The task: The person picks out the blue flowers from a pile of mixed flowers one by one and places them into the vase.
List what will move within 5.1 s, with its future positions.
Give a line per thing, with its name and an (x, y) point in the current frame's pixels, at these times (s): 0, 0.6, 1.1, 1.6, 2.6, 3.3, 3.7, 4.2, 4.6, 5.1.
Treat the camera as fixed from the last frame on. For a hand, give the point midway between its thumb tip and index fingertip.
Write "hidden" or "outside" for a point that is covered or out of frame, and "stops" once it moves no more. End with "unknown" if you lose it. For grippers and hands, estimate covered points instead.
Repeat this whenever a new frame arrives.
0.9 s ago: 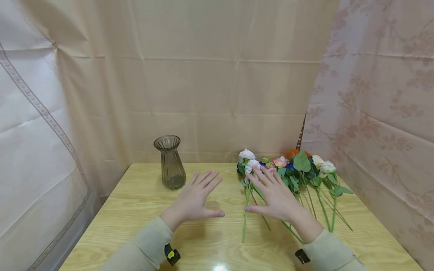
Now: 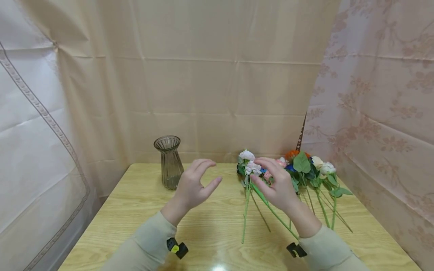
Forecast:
left hand: (219, 171) (201, 160) (185, 152) (175, 151) (167, 156) (170, 159) stops
right hand: (253, 169) (255, 159) (245, 153) (235, 155) (221, 161) (215, 169) (212, 169) (212, 169) (212, 169) (216, 169)

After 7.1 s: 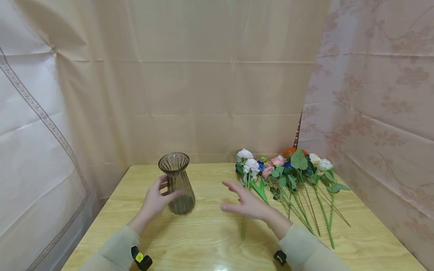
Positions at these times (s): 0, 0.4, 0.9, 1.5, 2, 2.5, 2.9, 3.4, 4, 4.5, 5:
right hand: (223, 192) (225, 196) (231, 188) (243, 169) (250, 161) (251, 165) (252, 170) (250, 177) (247, 183) (246, 189) (244, 193)

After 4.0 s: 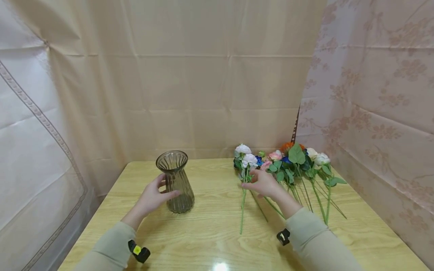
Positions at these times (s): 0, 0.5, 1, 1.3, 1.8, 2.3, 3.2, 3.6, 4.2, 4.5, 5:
pale pinkish-white peony stem: (245, 171) (245, 171) (246, 171) (245, 170) (245, 171) (243, 170) (237, 165) (234, 163) (225, 160) (220, 164) (218, 173)
right hand: (245, 178) (244, 184) (242, 188) (242, 190) (242, 197) (242, 197) (242, 191) (241, 187) (235, 184) (231, 187) (230, 195)

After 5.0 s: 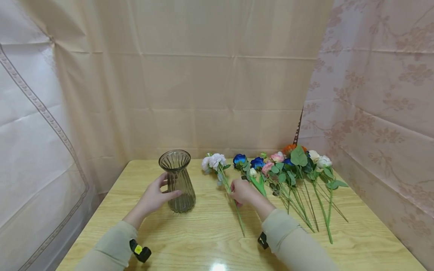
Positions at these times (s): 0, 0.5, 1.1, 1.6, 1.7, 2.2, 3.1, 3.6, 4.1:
right hand: (232, 195) (232, 203) (231, 195) (239, 174) (241, 171) (255, 166) (274, 193) (275, 205) (275, 208)

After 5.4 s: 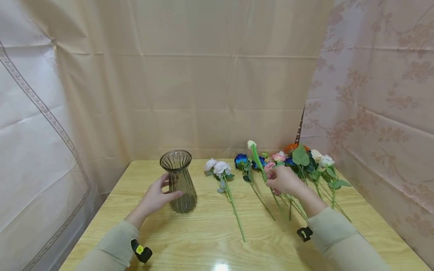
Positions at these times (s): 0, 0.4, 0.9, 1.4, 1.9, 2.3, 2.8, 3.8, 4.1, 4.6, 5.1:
white tulip: (262, 169) (250, 169) (236, 178) (227, 189) (221, 193) (219, 197) stops
right hand: (269, 183) (256, 180) (241, 189) (231, 200) (228, 206) (228, 206) (228, 195) (257, 175) (269, 177) (283, 186) (291, 194)

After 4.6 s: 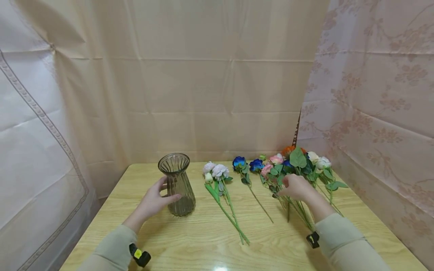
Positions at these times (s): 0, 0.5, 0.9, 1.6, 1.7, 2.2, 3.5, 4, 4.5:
pink peony stem with bud: (276, 172) (276, 172) (277, 173) (275, 174) (274, 172) (270, 165) (228, 168) (219, 176) (215, 181)
right hand: (281, 188) (289, 196) (291, 203) (292, 200) (290, 197) (284, 187) (241, 190) (231, 198) (224, 209)

